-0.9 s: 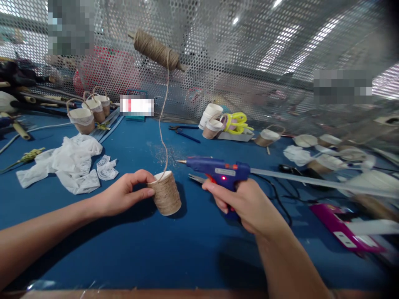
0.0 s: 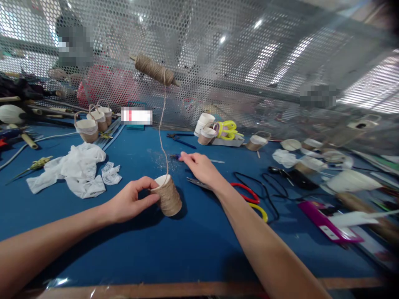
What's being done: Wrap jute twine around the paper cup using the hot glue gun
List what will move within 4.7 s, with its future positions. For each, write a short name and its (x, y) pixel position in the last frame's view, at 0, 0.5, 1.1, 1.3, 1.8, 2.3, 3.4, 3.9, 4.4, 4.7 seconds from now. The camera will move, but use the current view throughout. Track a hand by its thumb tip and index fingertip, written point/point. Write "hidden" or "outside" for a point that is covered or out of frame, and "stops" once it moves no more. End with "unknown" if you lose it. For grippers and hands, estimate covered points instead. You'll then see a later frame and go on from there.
twine-wrapped paper cup: (168, 196) (168, 198) (172, 203) (173, 205) (176, 210) (172, 206) (170, 209) (169, 208) (171, 208) (174, 212)
blue hot glue gun: (184, 158) (192, 161) stops
jute twine strand: (160, 130) (176, 128) (181, 132) (182, 132) (183, 135) (181, 133) (179, 138) (179, 134) (171, 135) (172, 136)
left hand: (159, 194)/(159, 197) (161, 196)/(159, 198) (162, 201)/(162, 204) (162, 202)/(164, 206) (163, 204)/(163, 209) (161, 199)/(163, 200) (170, 195)/(167, 197) (171, 194)/(167, 196) (171, 196)/(164, 198) (173, 200)/(165, 202)
right hand: (179, 155)/(178, 162) (177, 172)/(181, 176) (180, 176)/(182, 181) (179, 178)/(181, 182) (180, 179)/(182, 184) (178, 179)/(182, 183) (173, 184)/(178, 188) (174, 183)/(178, 188) (178, 174)/(173, 178) (174, 147)/(168, 154)

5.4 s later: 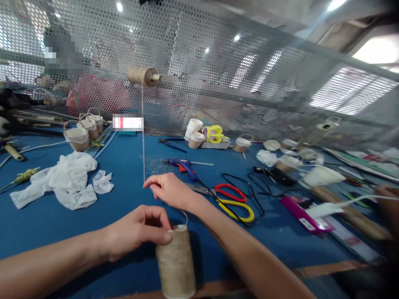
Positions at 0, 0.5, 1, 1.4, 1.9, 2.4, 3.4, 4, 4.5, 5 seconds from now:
twine-wrapped paper cup: (175, 261) (178, 262) (163, 202) (163, 203) (161, 190) stops
blue hot glue gun: (181, 166) (181, 166) (183, 166) (197, 160) (200, 194) (198, 197) (202, 194) (201, 196) (199, 197) (200, 187)
jute twine strand: (143, 154) (133, 155) (149, 138) stops
left hand: (178, 239)/(168, 236) (177, 240)/(167, 237) (161, 195)/(154, 200) (158, 196)/(152, 200) (154, 187)/(148, 191) stops
right hand: (155, 186)/(143, 191) (146, 168)/(137, 163) (184, 168)/(185, 165) (190, 169)/(190, 165) (188, 203)/(193, 208) (189, 207)/(187, 200) (190, 205)/(196, 214) (190, 207)/(192, 212) (189, 206)/(192, 210) (188, 195)/(196, 207)

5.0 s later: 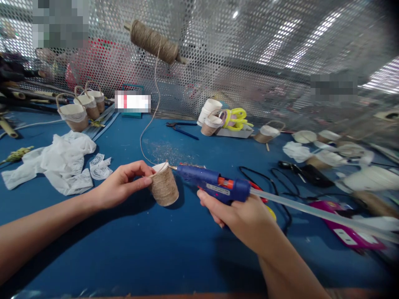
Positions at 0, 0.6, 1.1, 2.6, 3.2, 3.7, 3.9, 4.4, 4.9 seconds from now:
blue hot glue gun: (215, 184) (213, 183) (216, 184) (216, 192) (211, 196) (215, 186) (213, 181) (215, 163) (195, 150)
right hand: (197, 192)/(206, 207) (198, 190)/(210, 208) (198, 191)/(211, 210) (201, 205)/(214, 227) (199, 212)/(205, 228) (198, 192)/(209, 210) (197, 188)/(210, 207) (201, 169)/(202, 169) (192, 152)/(194, 151)

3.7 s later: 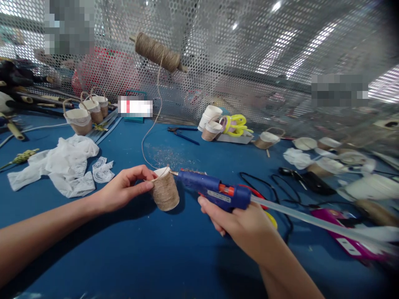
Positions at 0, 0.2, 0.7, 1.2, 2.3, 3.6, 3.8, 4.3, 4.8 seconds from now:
twine-wrapped paper cup: (165, 189) (165, 190) (164, 188) (164, 192) (158, 213) (165, 215) (166, 199) (159, 203) (160, 199)
blue hot glue gun: (215, 191) (213, 187) (216, 169) (196, 155) (195, 162) stops
jute twine strand: (155, 122) (155, 122) (155, 122) (155, 122) (166, 127) (160, 129) (163, 127) (160, 127) (162, 123)
left hand: (155, 183)/(150, 187) (155, 184)/(150, 187) (154, 183)/(151, 186) (154, 187)/(152, 189) (158, 193)/(153, 194) (158, 188)/(158, 185) (160, 189)/(169, 182) (172, 204)/(169, 193) (166, 206)/(164, 177)
right hand: (199, 197)/(210, 215) (198, 193)/(210, 212) (201, 174)/(203, 174) (193, 157)/(195, 156) (181, 190)/(186, 198) (181, 185)/(179, 194) (184, 182)/(182, 189) (175, 188)/(174, 196) (178, 186)/(174, 195)

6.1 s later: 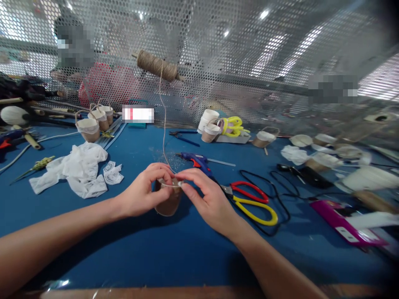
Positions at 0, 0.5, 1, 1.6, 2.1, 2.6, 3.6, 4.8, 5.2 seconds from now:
twine-wrapped paper cup: (168, 198) (168, 201) (169, 207) (169, 207) (170, 209) (171, 207) (170, 185) stops
blue hot glue gun: (196, 161) (196, 161) (196, 161) (196, 161) (196, 161) (196, 161) (218, 186) (213, 195) (218, 192)
left hand: (170, 188)/(169, 190) (169, 184)/(165, 186) (172, 191)/(168, 193) (171, 191)/(167, 196) (172, 194)/(168, 199) (172, 190)/(166, 194) (165, 175)/(161, 180) stops
right hand: (183, 184)/(176, 182) (185, 185)/(177, 179) (182, 189)/(181, 194) (183, 189)/(180, 194) (177, 176)/(180, 181) (192, 157)/(191, 157) (204, 192)/(204, 198) (217, 206)/(195, 202) (224, 202)/(199, 200)

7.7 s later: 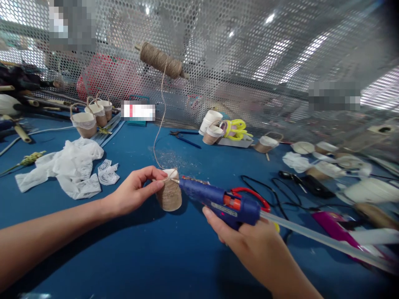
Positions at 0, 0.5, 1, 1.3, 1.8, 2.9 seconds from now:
right hand: (219, 217)/(196, 209) (218, 209)/(202, 213) (212, 203)/(208, 218) (213, 211)/(199, 215) (219, 208)/(204, 215) (209, 206)/(213, 222)

